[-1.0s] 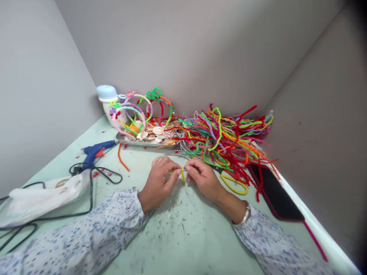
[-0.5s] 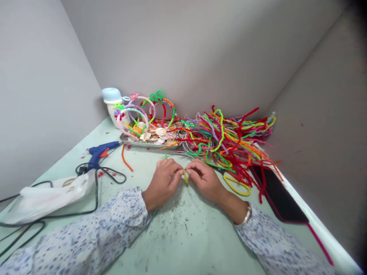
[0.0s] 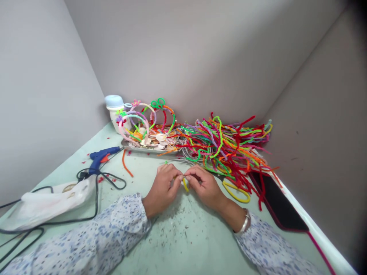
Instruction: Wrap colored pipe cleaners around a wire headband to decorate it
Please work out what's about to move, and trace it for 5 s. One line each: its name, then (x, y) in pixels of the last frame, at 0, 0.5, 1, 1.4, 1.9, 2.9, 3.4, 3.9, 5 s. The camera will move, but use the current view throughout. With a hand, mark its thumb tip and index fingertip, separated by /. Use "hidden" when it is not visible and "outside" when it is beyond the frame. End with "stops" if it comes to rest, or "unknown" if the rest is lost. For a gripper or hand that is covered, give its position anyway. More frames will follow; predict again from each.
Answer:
yellow pipe cleaner: (185, 183) (184, 179) (185, 177) (186, 180) (189, 180) (191, 170) (190, 169) stops

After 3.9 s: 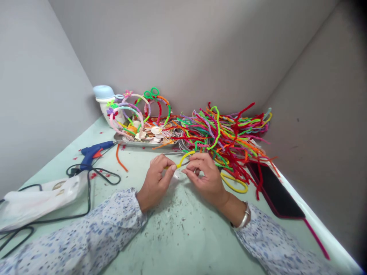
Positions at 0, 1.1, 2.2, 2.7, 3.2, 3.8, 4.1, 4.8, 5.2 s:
yellow pipe cleaner: (182, 160) (184, 161) (180, 169) (181, 169) (184, 174) (183, 173) (184, 175) stops
left hand: (175, 165)/(175, 171) (178, 168)/(179, 173) stops

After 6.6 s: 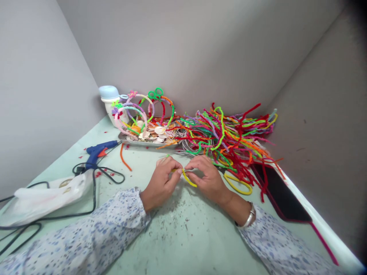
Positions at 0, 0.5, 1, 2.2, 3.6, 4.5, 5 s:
yellow pipe cleaner: (186, 178) (188, 178) (188, 176) (188, 165) (189, 162) stops
right hand: (187, 173)/(185, 171) (187, 173)/(188, 172) (187, 172)/(187, 171) (186, 172)/(191, 166) (190, 170)/(186, 171) (190, 170)/(188, 170) (190, 170)/(189, 170)

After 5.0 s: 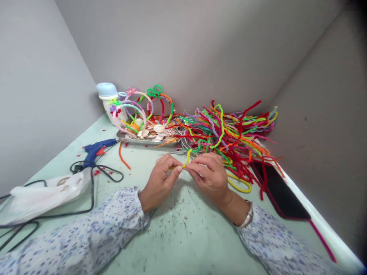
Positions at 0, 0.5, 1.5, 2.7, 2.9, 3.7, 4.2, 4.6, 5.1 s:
yellow pipe cleaner: (188, 160) (186, 162) (184, 171) (185, 175) (185, 172) (185, 170) (185, 173) stops

